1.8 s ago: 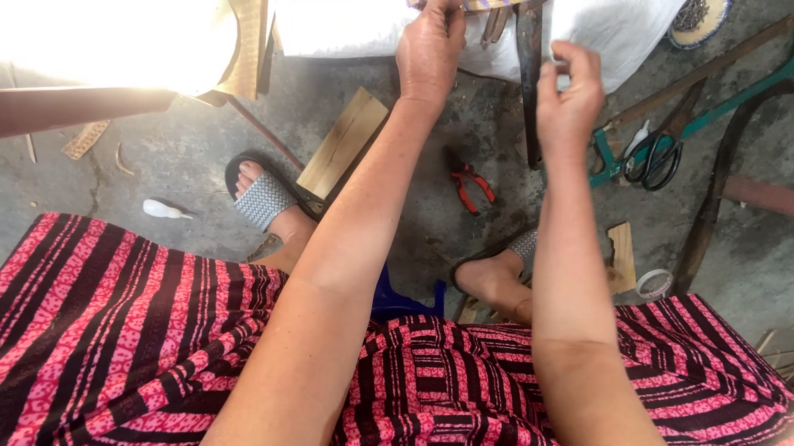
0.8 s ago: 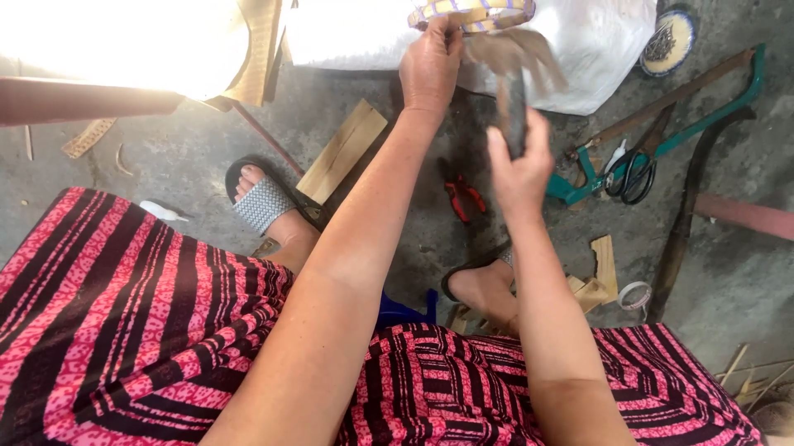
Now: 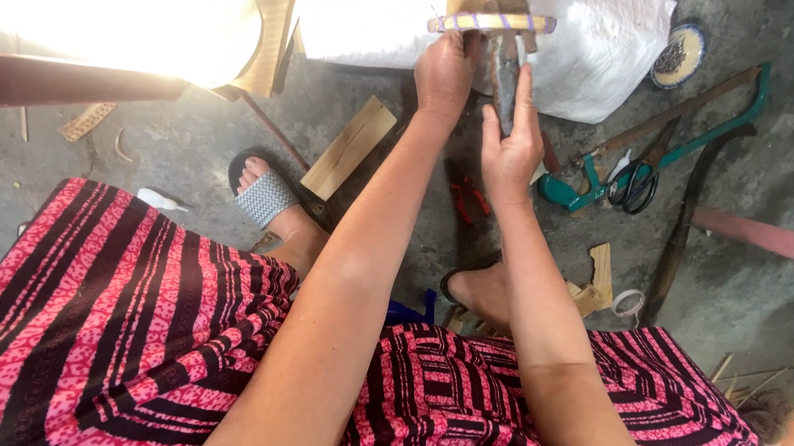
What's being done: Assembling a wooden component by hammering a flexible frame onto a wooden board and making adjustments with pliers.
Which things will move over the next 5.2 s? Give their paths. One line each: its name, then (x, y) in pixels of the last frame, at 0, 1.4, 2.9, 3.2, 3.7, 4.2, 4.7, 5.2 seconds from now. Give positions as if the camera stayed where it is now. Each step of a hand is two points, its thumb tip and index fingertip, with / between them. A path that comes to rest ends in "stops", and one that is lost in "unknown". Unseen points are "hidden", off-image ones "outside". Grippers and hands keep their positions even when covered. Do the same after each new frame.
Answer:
claw hammer: (504, 87) (507, 78) (523, 81) (514, 75) (537, 89) (547, 130) (495, 141) (488, 157)
bamboo hoop wrapped in purple string: (491, 22) (454, 24) (474, 27) (460, 24) (476, 21) (498, 16) outside outside
tan wooden board: (478, 6) (469, 27) (482, 26) (474, 26) (482, 16) (486, 18) (499, 1) (602, 25)
left hand: (474, 36)/(465, 50) (456, 34)/(446, 42) (462, 26)/(450, 42) (463, 28)/(447, 35) (461, 24)/(445, 23) (467, 7)/(442, 28) (476, 4)/(485, 11) (536, 60)/(547, 51)
right hand: (491, 109)/(529, 74) (493, 101)/(532, 65) (505, 103)/(545, 64) (502, 104)/(540, 63) (516, 118)/(557, 80) (527, 147)/(565, 125) (498, 159)/(518, 136) (515, 135)/(535, 115)

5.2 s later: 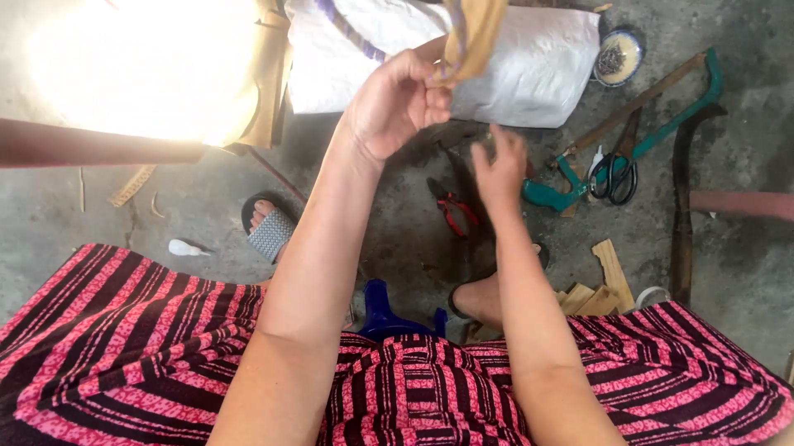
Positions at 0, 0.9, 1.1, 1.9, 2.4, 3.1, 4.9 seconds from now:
claw hammer: (462, 171) (481, 190) stops
bamboo hoop wrapped in purple string: (397, 25) (596, 109) (518, 190) (572, 207) (570, 205) (612, 153) hidden
tan wooden board: (475, 35) (555, 101) (514, 108) (490, 120) (479, 119) (514, 103) hidden
pale wooden board: (333, 181) (333, 181) (333, 181) (333, 181) (333, 181) (333, 181) (384, 195)
left hand: (430, 71)/(442, 64) (474, 183)/(501, 105) (461, 127)/(503, 116) (488, 141)/(497, 109) (490, 141)/(484, 99) (512, 177)/(513, 106) (325, 54)/(313, 84)
right hand: (478, 146)/(494, 126) (620, 184)/(617, 158) (597, 205)/(590, 164) (563, 178)/(569, 170) (541, 163)/(524, 121) (555, 142)/(533, 109) (384, 190)/(378, 198)

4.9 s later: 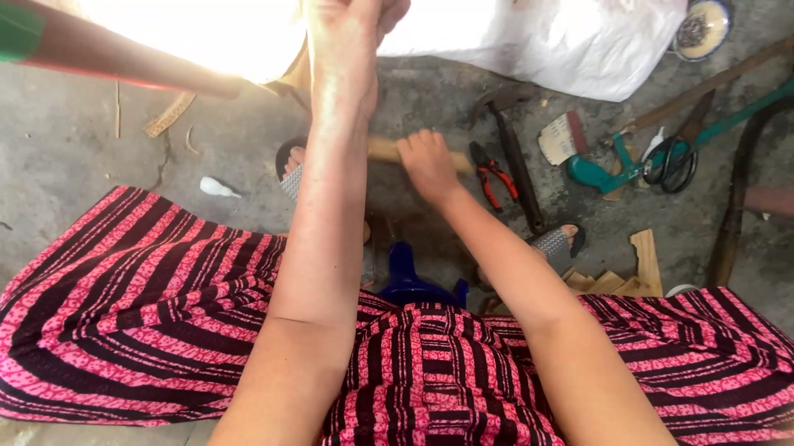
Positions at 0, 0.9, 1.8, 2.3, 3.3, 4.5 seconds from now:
bamboo hoop wrapped in purple string: hidden (592, 98) (586, 116) (590, 125) (582, 101) (577, 98)
tan wooden board: hidden (545, 35) (558, 46) (558, 52) (555, 45) (508, 44)
pale wooden board: (419, 155) (659, 92) (662, 91) (652, 93) (655, 84) (600, 68)
left hand: outside/(377, 3) (563, 92)/(573, 67) (565, 109)/(570, 94) (564, 112)/(569, 95) (565, 104)/(570, 93) (542, 79)/(551, 66)
right hand: (417, 151)/(410, 159) (677, 90)/(667, 39) (683, 91)/(665, 44) (675, 85)/(664, 43) (680, 87)/(671, 43) (620, 96)/(621, 57)

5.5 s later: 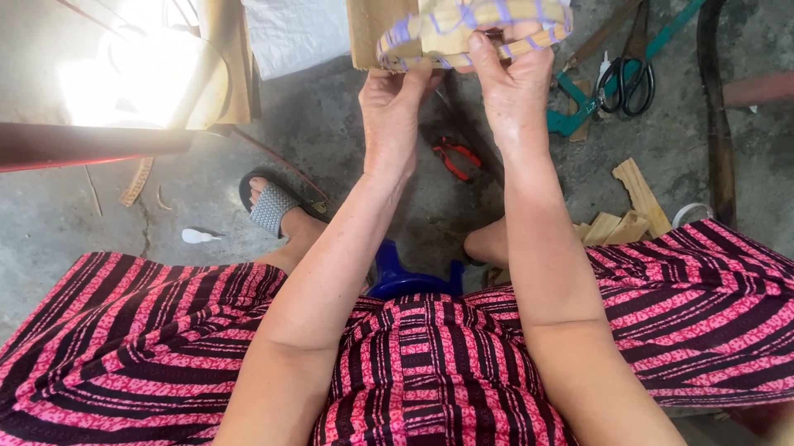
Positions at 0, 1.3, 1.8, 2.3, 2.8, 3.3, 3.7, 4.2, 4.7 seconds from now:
bamboo hoop wrapped in purple string: (474, 32) (427, 65) (347, 34) (358, 32) (369, 31) (372, 32) (375, 30) (396, 2) (403, 1)
tan wooden board: (377, 26) (363, 33) outside outside outside outside outside outside (338, 5)
pale wooden board: (447, 25) (418, 27) outside outside outside outside outside outside outside
left hand: (426, 60)/(418, 45) (413, 63)/(404, 55) (356, 32)/(345, 26) (366, 28)/(349, 20) (375, 31)/(364, 30) (374, 30)/(360, 25) (375, 31)/(359, 23) (380, 22)/(376, 24) (378, 22)/(368, 33)
right hand: (471, 36)/(478, 22) (432, 58)/(436, 40) (545, 26)/(541, 15) outside outside outside outside (400, 19)/(397, 16) (398, 23)/(394, 22)

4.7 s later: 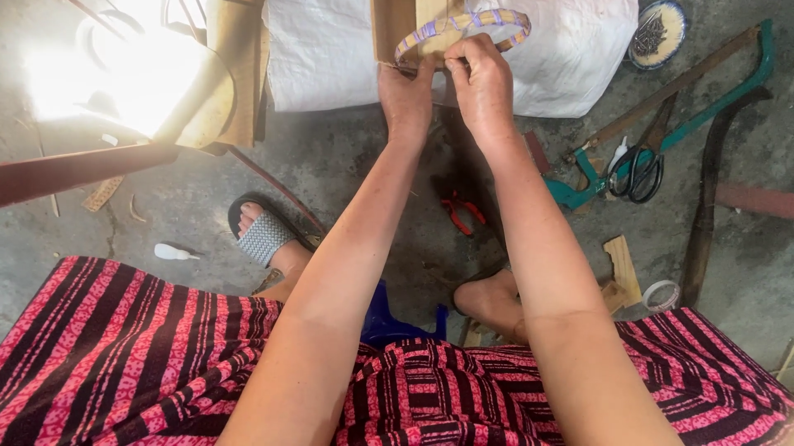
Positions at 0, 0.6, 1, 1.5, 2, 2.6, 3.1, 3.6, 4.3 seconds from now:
bamboo hoop wrapped in purple string: (462, 38) (461, 39) (458, 43) (452, 44) (455, 45) (452, 45) (452, 49) stops
tan wooden board: (391, 26) (391, 35) (387, 43) (382, 45) (384, 47) (380, 49) (379, 51) stops
pale wooden board: (439, 21) (441, 35) (439, 42) (432, 46) (434, 41) hidden hidden hidden hidden
left hand: (431, 55)/(416, 60) (431, 57)/(414, 61) (421, 69)/(409, 55) (420, 93)/(419, 83) (436, 68)/(445, 61) (439, 65)/(445, 59) (441, 66)/(443, 56) (441, 66)/(442, 64) (442, 66)/(444, 65)

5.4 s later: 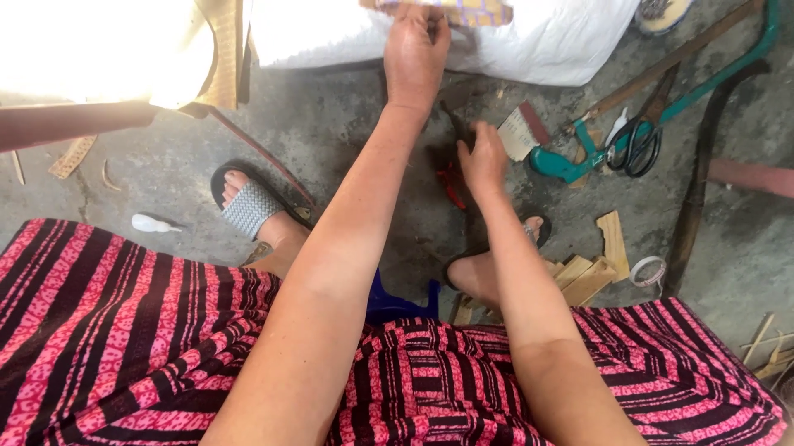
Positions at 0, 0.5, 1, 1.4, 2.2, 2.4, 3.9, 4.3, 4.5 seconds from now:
claw hammer: (469, 149) (490, 121) (472, 73) (467, 64) (469, 63) (468, 75) (474, 123) (463, 139) (465, 137)
tan wooden board: (370, 4) (376, 2) outside outside outside (384, 0) (386, 4) outside outside
left hand: (440, 20)/(439, 26) (445, 21)/(442, 25) (446, 24)/(443, 25) (445, 23)/(440, 32) (442, 23)/(439, 32) (446, 22)/(440, 33) (446, 22)/(438, 48) (442, 21)/(434, 38) (441, 24)/(437, 34)
right hand: (463, 144)/(472, 131) (478, 124)/(493, 111) (461, 87)/(489, 51) (458, 78)/(483, 45) (460, 79)/(482, 51) (457, 86)/(483, 53) (473, 121)/(489, 110) (459, 135)/(469, 125) (464, 130)/(472, 112)

